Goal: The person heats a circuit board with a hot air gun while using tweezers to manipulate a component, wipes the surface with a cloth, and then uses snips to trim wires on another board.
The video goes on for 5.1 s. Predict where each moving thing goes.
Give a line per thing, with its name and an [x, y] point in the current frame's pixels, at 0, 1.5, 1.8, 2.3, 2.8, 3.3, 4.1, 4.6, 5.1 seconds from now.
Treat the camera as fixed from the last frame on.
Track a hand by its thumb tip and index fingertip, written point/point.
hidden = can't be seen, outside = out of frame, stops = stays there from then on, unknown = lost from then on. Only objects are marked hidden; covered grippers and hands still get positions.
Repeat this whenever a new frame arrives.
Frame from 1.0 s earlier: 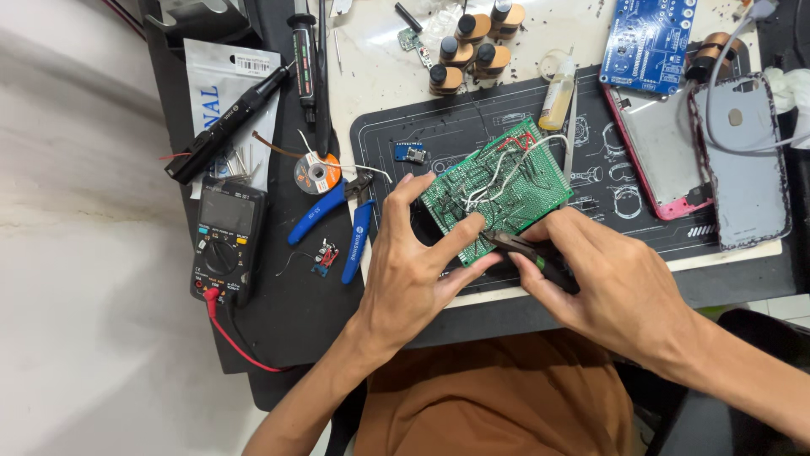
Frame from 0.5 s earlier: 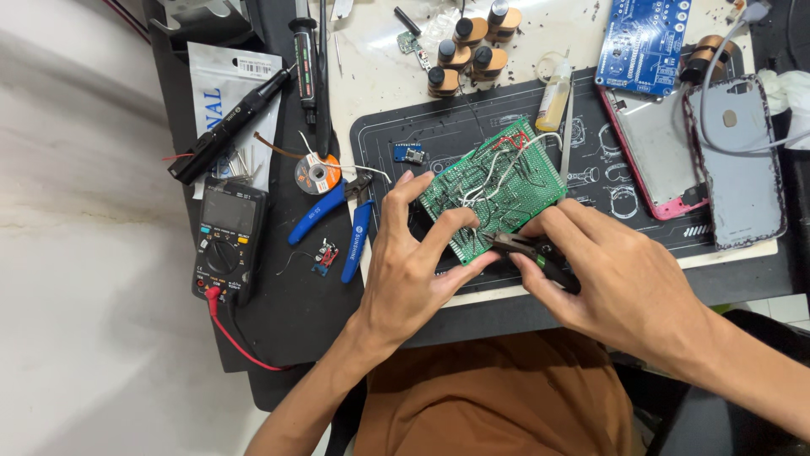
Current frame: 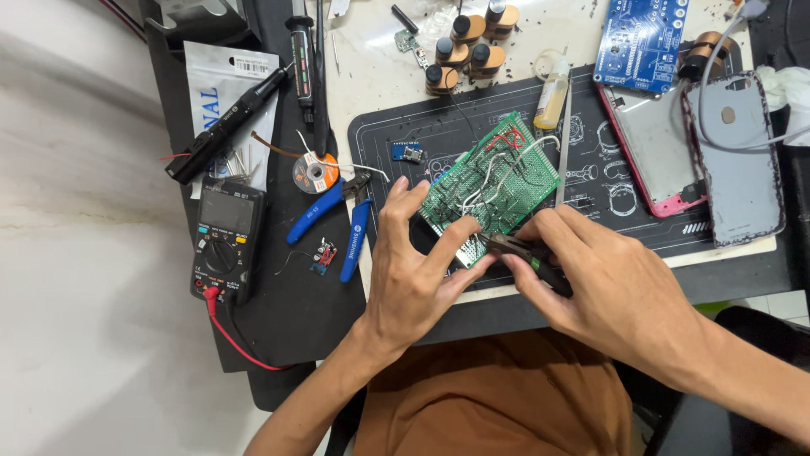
green wired circuit board: [490, 189] [499, 194] [506, 207] [512, 211] [512, 200] [510, 207] [516, 218] [517, 229] [519, 229]
black and green handled snips: [529, 257] [548, 232] [601, 178] [630, 249] [652, 201] [618, 234] [621, 230] [616, 250] [613, 256]
left hand: [490, 258]/[470, 222] [489, 254]/[492, 208] [468, 251]/[501, 217] [485, 258]/[483, 221] [487, 261]/[473, 195] [486, 264]/[484, 199] [488, 269]/[503, 216] [481, 280]/[486, 238] [481, 278]/[490, 235]
right hand: [513, 269]/[535, 244] [541, 233]/[548, 197] [585, 191]/[597, 154] [608, 248]/[593, 233] [620, 206]/[637, 173] [606, 248]/[628, 213] [605, 245]/[624, 216] [599, 268]/[619, 233] [594, 270]/[619, 240]

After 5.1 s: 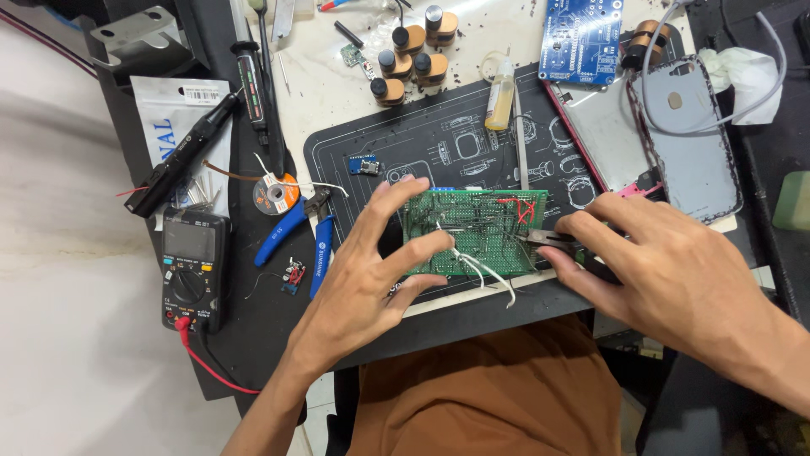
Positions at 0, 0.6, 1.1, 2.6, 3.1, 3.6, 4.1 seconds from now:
black and green handled snips: [572, 250] [564, 244] [617, 224] [518, 231] [510, 209] [498, 210] [513, 195]
left hand: [444, 285]/[445, 243] [447, 286]/[452, 244] [445, 287]/[453, 246] [464, 236]/[461, 210] [437, 204]/[441, 195] [446, 205]/[447, 195] [420, 185]/[417, 177]
right hand: [556, 266]/[576, 233] [551, 264]/[567, 233] [592, 245]/[613, 219] [495, 251]/[488, 228] [503, 228]/[521, 192] [499, 240]/[506, 197] [505, 217]/[536, 190]

